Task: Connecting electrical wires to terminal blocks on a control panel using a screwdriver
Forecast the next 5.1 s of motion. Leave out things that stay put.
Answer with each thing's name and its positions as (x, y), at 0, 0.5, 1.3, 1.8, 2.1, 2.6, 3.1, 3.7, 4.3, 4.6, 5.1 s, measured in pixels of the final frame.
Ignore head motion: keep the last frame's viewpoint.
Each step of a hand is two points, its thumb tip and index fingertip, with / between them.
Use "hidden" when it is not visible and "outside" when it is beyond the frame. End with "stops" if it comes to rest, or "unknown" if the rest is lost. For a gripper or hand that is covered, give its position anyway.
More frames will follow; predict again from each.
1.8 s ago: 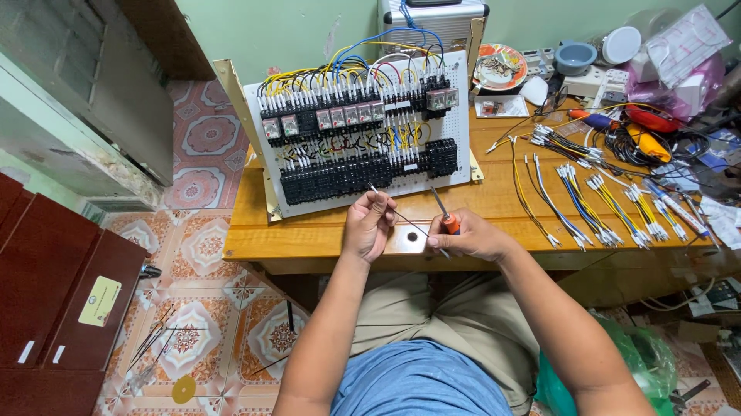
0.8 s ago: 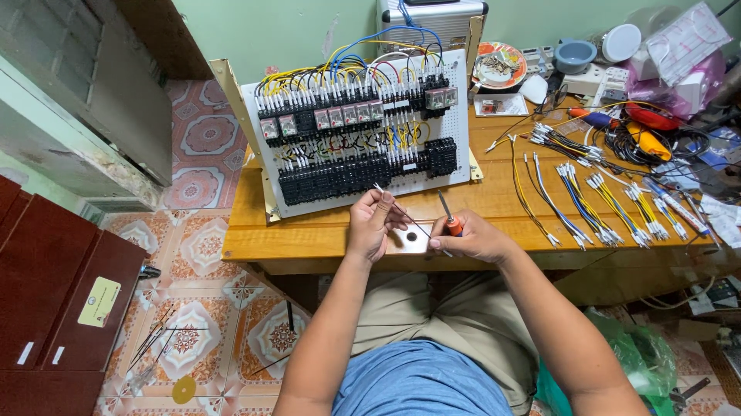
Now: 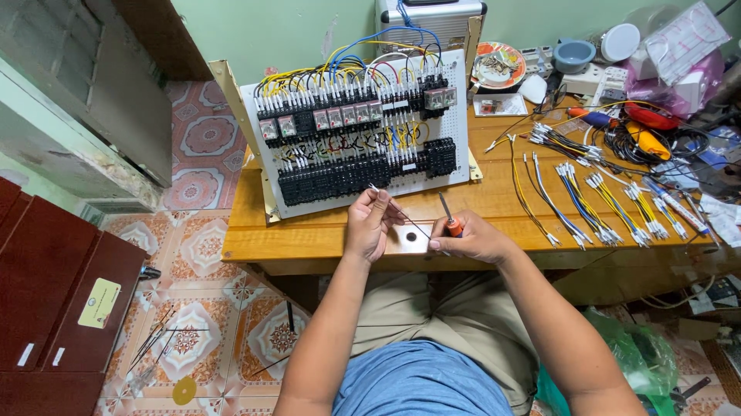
orange and blue screwdriver: (453, 223) (453, 220) (444, 212) (444, 211) (443, 212) (444, 211) (452, 210) (538, 200) (644, 192) (626, 196) (623, 194)
short black wire with white ends: (412, 223) (412, 215) (418, 221) (417, 216) (418, 216) (417, 215) (422, 213) (497, 181) hidden hidden hidden
left hand: (383, 190)/(386, 198) (385, 191)/(388, 196) (403, 201)/(402, 203) (418, 211)/(416, 206) (416, 207)/(414, 203) (409, 199)/(409, 198) (405, 196)/(407, 201) (417, 205)/(415, 202) stops
right hand: (427, 246)/(433, 246) (426, 243)/(426, 240) (423, 231)/(426, 235) (422, 228)/(428, 232) (423, 231)/(428, 235) (420, 226)/(426, 233) (434, 225)/(436, 223) (515, 206)/(513, 205) (614, 199)/(619, 204) (598, 202)/(606, 207) (601, 204)/(607, 200)

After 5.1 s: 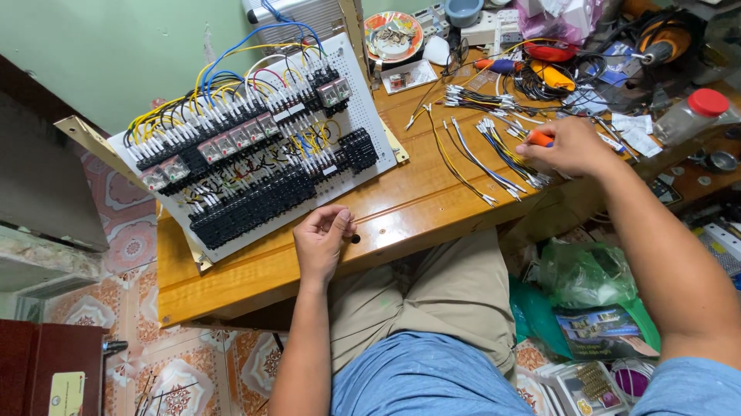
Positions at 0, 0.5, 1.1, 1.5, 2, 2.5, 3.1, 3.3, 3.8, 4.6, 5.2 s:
orange and blue screwdriver: (538, 139) (535, 152) (502, 154) (495, 154) (491, 157) (489, 158) (488, 159) (489, 159) (459, 155) (379, 126) (338, 118)
left hand: (346, 211)/(346, 208) (348, 216)/(348, 214) (344, 214)/(344, 212) (345, 214)/(346, 212) (345, 213)/(346, 212) (346, 213)/(345, 212) (345, 213)/(346, 213) (345, 214)/(346, 212) (349, 208)/(347, 201) (332, 142)/(327, 145) (334, 142)/(326, 146)
right hand: (522, 154)/(527, 149) (531, 169)/(537, 148) (506, 163)/(511, 147) (503, 163)/(513, 142) (499, 165)/(505, 148) (496, 167)/(501, 150) (495, 168)/(501, 150) (496, 169)/(501, 149) (469, 158)/(471, 149) (391, 129)/(389, 121) (346, 120)/(343, 115)

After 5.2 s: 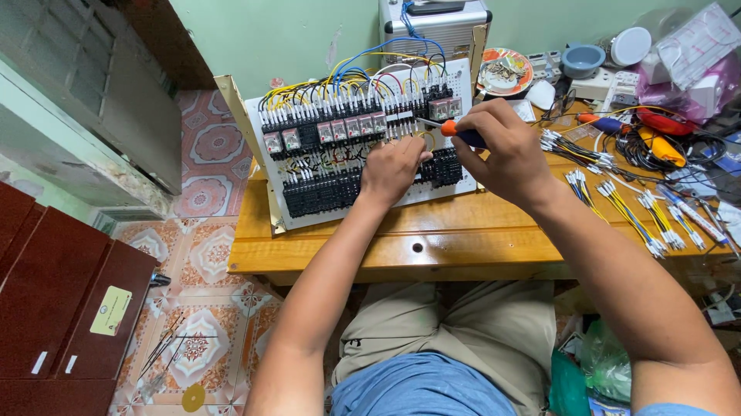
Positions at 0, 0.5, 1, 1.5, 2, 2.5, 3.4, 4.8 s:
orange and blue screwdriver: (452, 128) (441, 126) (430, 126) (427, 124) hidden hidden (433, 121) (434, 118)
short yellow wire with white ends: hidden hidden hidden hidden hidden hidden (433, 153) (414, 126)
left hand: (429, 150)/(418, 153) (432, 152)/(419, 152) (429, 153)/(419, 153) (429, 151)/(419, 153) (429, 153)/(419, 153) (428, 150)/(417, 153) (435, 157)/(420, 157) (403, 146)/(418, 126)
right hand: (457, 132)/(458, 127) (443, 132)/(443, 126) (433, 132)/(434, 130) (438, 124)/(427, 115) (440, 129)/(431, 125) (444, 130)/(430, 126) (439, 132)/(438, 111) (435, 118)/(438, 96)

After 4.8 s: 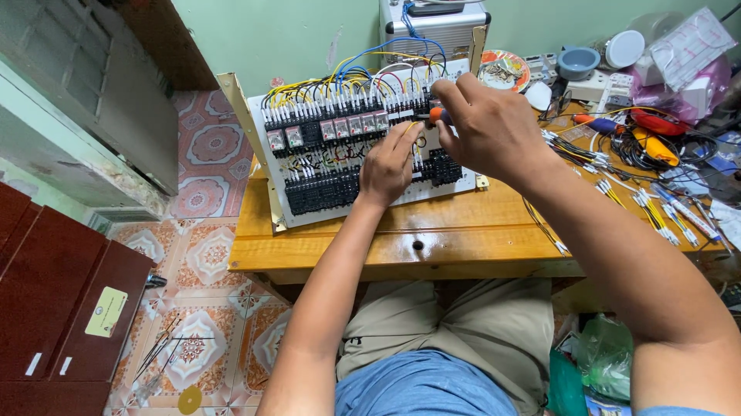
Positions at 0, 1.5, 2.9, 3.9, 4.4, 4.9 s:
orange and blue screwdriver: (438, 114) (438, 120) (444, 179) (437, 176) stops
right hand: (439, 115)/(442, 93) (440, 122)/(443, 104) (446, 187)/(454, 175) (448, 185)/(444, 177) (445, 189)/(440, 188) (443, 184)/(449, 179)

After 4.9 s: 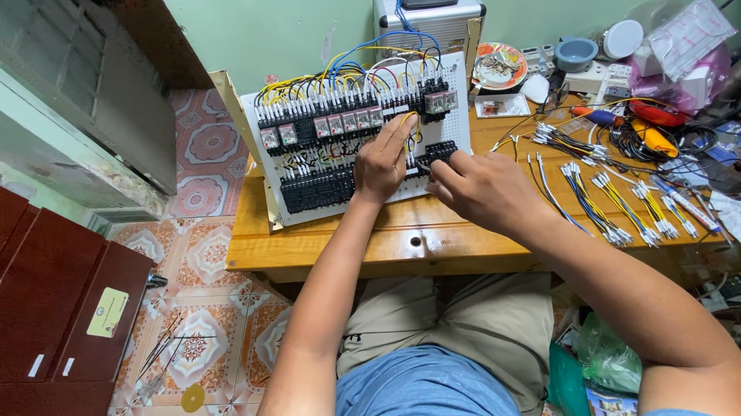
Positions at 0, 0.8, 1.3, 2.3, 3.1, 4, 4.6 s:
orange and blue screwdriver: (431, 172) (434, 174) (433, 174) (433, 173) (437, 175) (494, 204) (479, 209)
short yellow wire with white ends: (412, 114) (413, 115) (413, 116) (413, 117) (415, 119) (467, 213) (449, 221)
left hand: (402, 137)/(418, 116) (402, 139)/(419, 118) (404, 139)/(419, 118) (403, 140)/(419, 120) (403, 140)/(420, 120) (445, 194)/(456, 183) (430, 227)/(439, 225)
right hand: (438, 180)/(444, 176) (438, 187)/(428, 147) (432, 181)/(433, 154) (436, 178)/(430, 153) (444, 178)/(448, 172) (473, 203)/(455, 199) (453, 208)/(451, 218)

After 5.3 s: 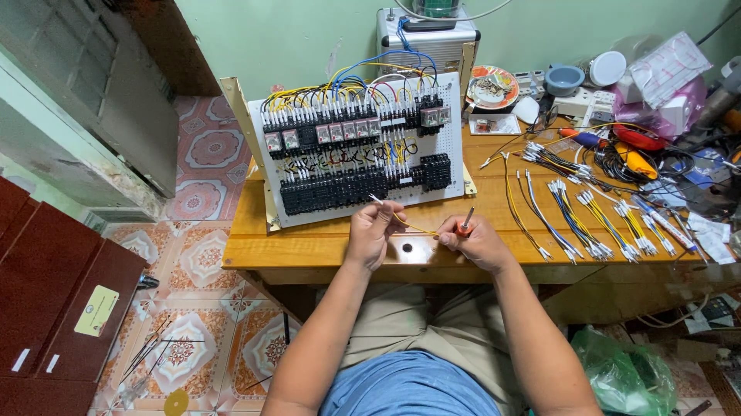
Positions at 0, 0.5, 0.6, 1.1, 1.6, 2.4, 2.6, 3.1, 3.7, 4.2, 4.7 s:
left hand: (389, 202)/(400, 207) (374, 204)/(384, 207) (376, 203)/(386, 206) (376, 208)/(389, 209) (377, 205)/(390, 212) (376, 206)/(387, 212) (374, 205)/(384, 209) (372, 208)/(384, 212) (366, 207)/(377, 207) (369, 215)/(378, 217) (363, 211)/(373, 221)

